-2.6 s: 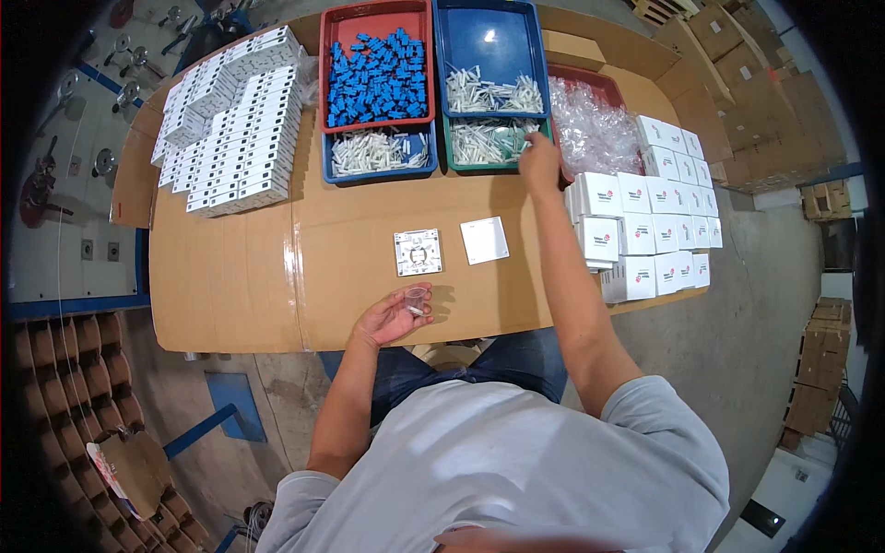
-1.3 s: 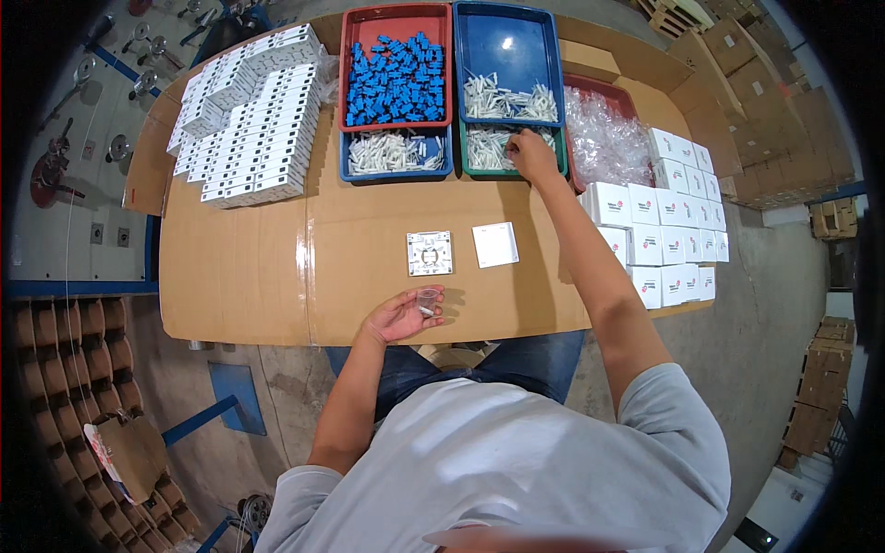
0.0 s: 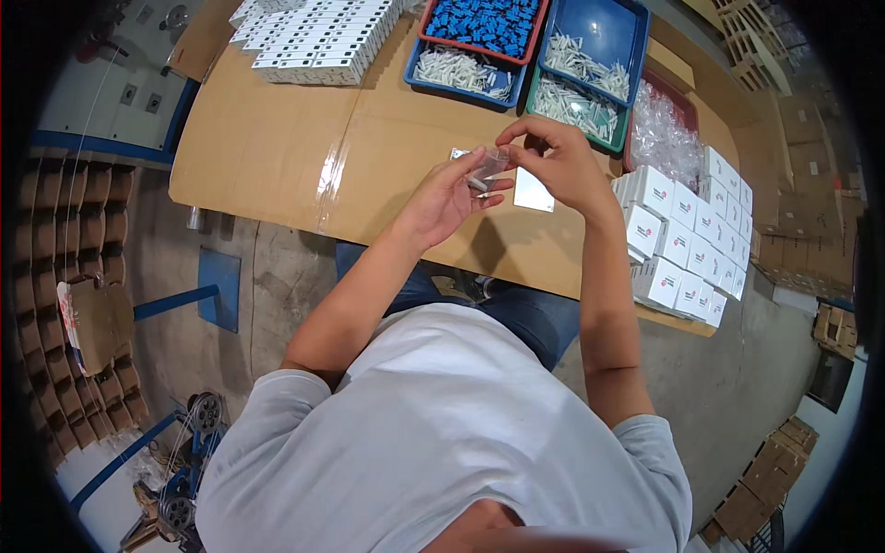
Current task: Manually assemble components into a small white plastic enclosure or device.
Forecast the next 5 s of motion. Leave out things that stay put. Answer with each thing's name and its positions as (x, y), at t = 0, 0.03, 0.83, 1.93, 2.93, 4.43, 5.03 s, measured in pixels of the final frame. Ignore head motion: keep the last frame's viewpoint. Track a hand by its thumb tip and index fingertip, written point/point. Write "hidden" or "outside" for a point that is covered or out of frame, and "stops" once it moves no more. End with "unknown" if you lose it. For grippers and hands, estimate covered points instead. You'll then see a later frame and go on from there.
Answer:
small clear plastic bag: (487, 169) (487, 169) (489, 175) (463, 214) (471, 229) (472, 224) (475, 193)
left hand: (475, 147)/(504, 154) (475, 147)/(505, 153) (478, 153)/(502, 154) (452, 197)/(479, 205) (465, 207)/(488, 223) (464, 203)/(490, 215) (463, 176)/(490, 180)
right hand: (510, 149)/(508, 141) (509, 151)/(506, 143) (491, 142)/(479, 154) (574, 103)/(573, 97) (567, 78)/(573, 70) (602, 59)/(597, 54) (493, 173)/(493, 166)

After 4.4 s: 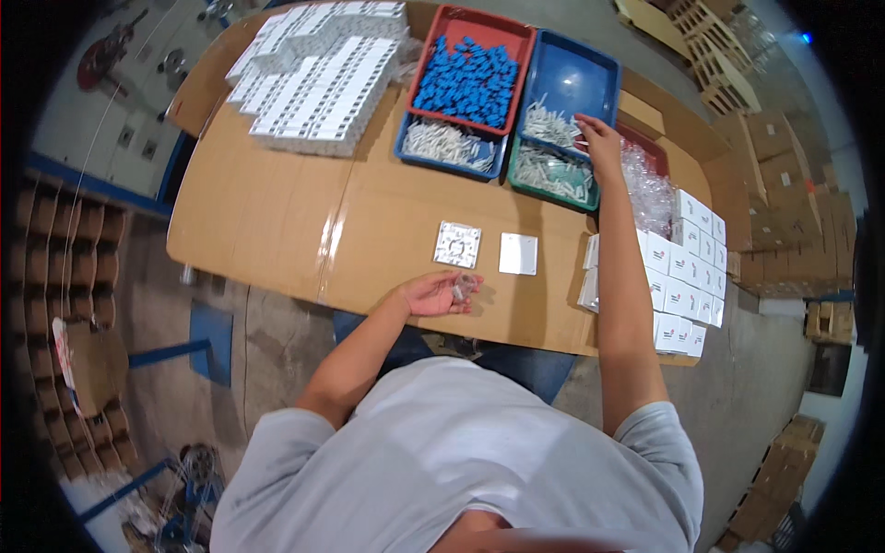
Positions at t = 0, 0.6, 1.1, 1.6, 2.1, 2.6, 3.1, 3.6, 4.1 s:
small clear plastic bag: (462, 289) (465, 264) (459, 268) (451, 285) (457, 288) (456, 286) (446, 266) (474, 261) (461, 260)
small white plastic piece: hidden hidden hidden hidden hidden (471, 129) (506, 186) (499, 236) hidden
left hand: (454, 270)/(478, 280) (454, 248)/(478, 250) (449, 254)/(471, 253) (443, 266)/(469, 272) (450, 269)/(477, 278) (449, 266)/(475, 274) (433, 251)/(460, 250) (459, 244)/(485, 243) (447, 241)/(472, 243)
right hand: (578, 121)/(574, 117) (482, 246)/(481, 239) (467, 253)/(462, 250) (458, 176)/(458, 167) (461, 144)/(449, 135) (481, 135)/(476, 129) (510, 193)/(508, 190) (507, 234)/(506, 222) (473, 254)/(473, 246)

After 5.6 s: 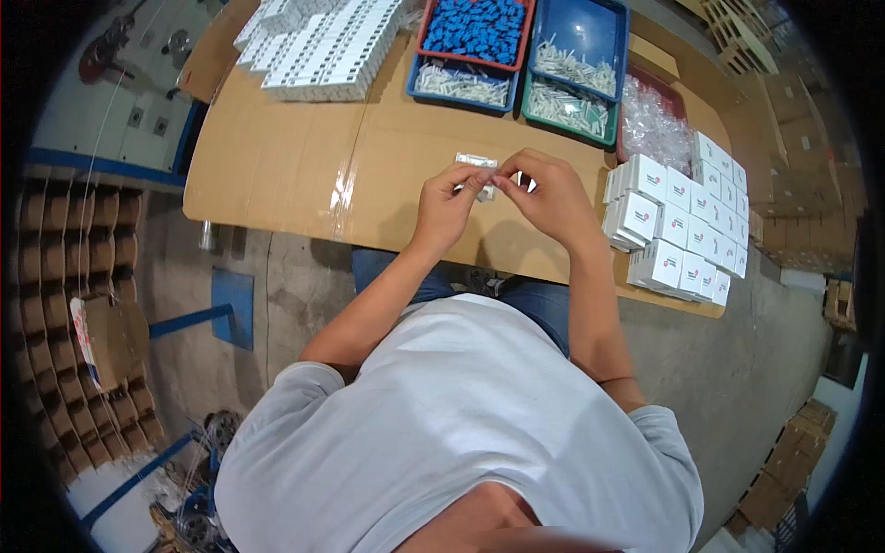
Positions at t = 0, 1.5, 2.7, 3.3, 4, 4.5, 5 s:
small clear plastic bag: (487, 181) (477, 173) (493, 177) (489, 181) (488, 198) (471, 269) (476, 216)
left hand: (488, 176)/(493, 175) (466, 164)/(466, 158) (485, 171)/(486, 163) (480, 172)/(480, 165) (486, 180)/(486, 176) (470, 250)/(480, 269) (472, 227)/(474, 209)
right hand: (503, 184)/(509, 178) (493, 168)/(492, 160) (501, 178)/(503, 176) (494, 180)/(495, 176) (497, 187)/(497, 185) (487, 260)/(481, 259) (489, 222)/(489, 216)

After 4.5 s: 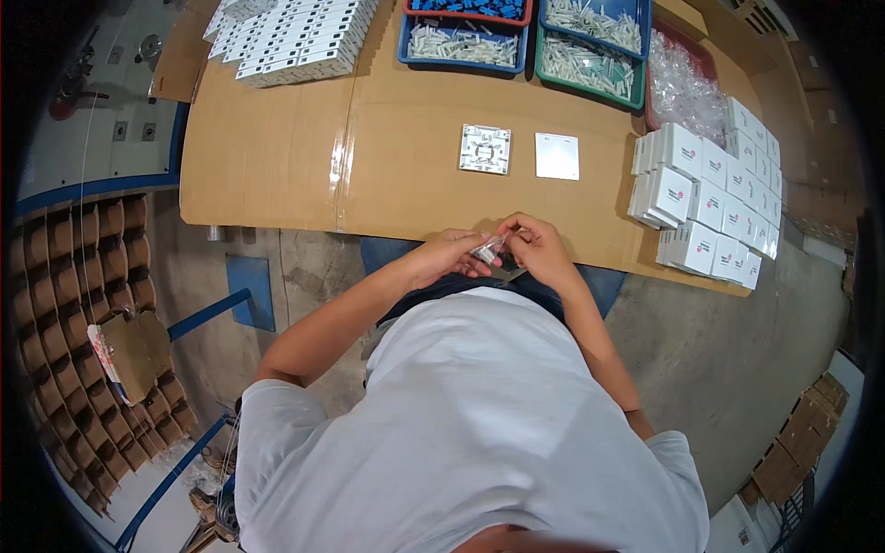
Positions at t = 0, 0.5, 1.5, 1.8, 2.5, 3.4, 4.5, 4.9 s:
small clear plastic bag: (488, 250) (491, 191) (484, 156) (484, 160) (483, 161) stops
left hand: (487, 231)/(499, 249) (488, 203)/(489, 182) (474, 158)/(474, 149) (469, 159)/(466, 153) (470, 163)/(463, 158) (478, 163)/(461, 148) (479, 189)/(461, 139) (480, 191)/(461, 141)
right hand: (506, 240)/(499, 239) (507, 197)/(506, 190) (498, 161)/(496, 155) (499, 161)/(498, 157) (499, 165)/(498, 162) (502, 165)/(505, 158) (518, 127)/(513, 120) outside

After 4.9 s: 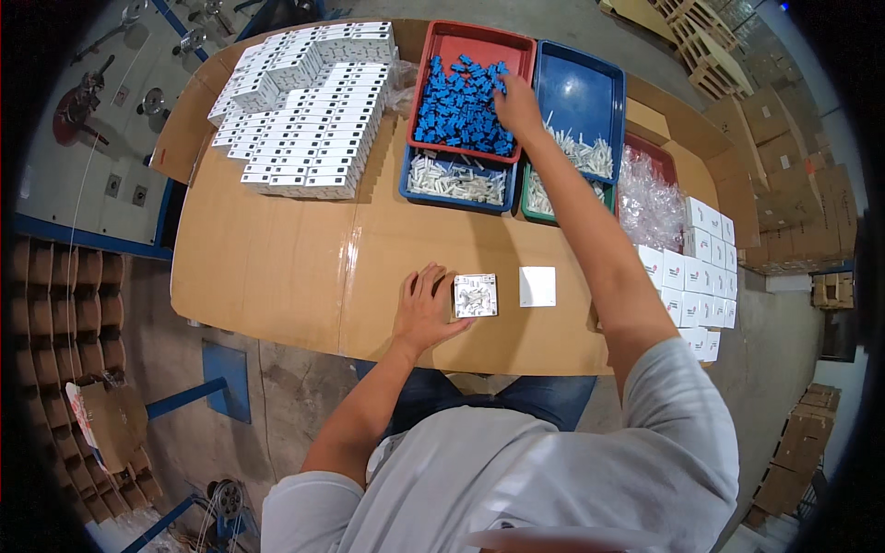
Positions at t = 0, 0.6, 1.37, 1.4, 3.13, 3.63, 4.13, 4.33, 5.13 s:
small blue plastic connector: hidden (517, 59) (573, 182) (577, 185) (464, 276) stops
right hand: (496, 90)/(499, 78) (514, 59)/(515, 48) (571, 197)/(583, 175) (573, 201)/(585, 180) (471, 287)/(469, 275) (468, 289)/(469, 279) (468, 293)/(467, 277) (466, 298)/(464, 279) (531, 290)/(551, 273)

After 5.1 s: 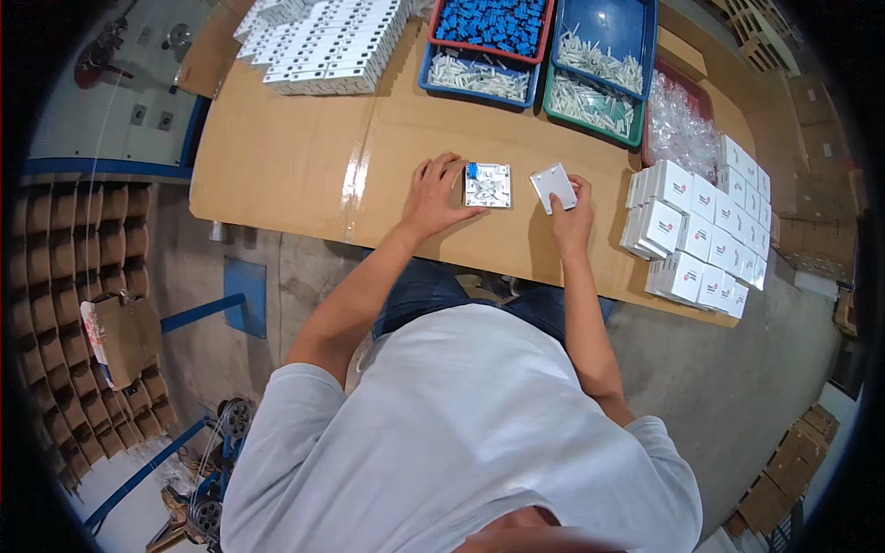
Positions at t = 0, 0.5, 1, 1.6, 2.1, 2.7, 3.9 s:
small clear plastic bag: (488, 187) (469, 185) (494, 215) (502, 206) (499, 221) (504, 206) (500, 203)
white square enclosure base: (488, 185) (471, 190) (495, 215) (503, 212) stops
white square enclosure lid: (553, 188) (595, 204) (576, 192) (513, 185) (493, 197) (498, 187) (492, 190)
small blue plastic connector: (472, 171) (495, 182) (520, 226) (524, 231) (527, 226) (530, 220) (526, 216)
left hand: (482, 209)/(465, 161) (444, 173)/(485, 166) (465, 179)/(517, 186) (464, 171)/(518, 181) (465, 171)/(515, 177) (472, 177)/(517, 174) (469, 181)/(511, 177)
right hand: (549, 196)/(571, 181) (593, 203)/(597, 189) (585, 194)/(588, 176) (541, 212)/(528, 182) (521, 224)/(501, 198) (518, 179)/(505, 177) (508, 186)/(495, 182)

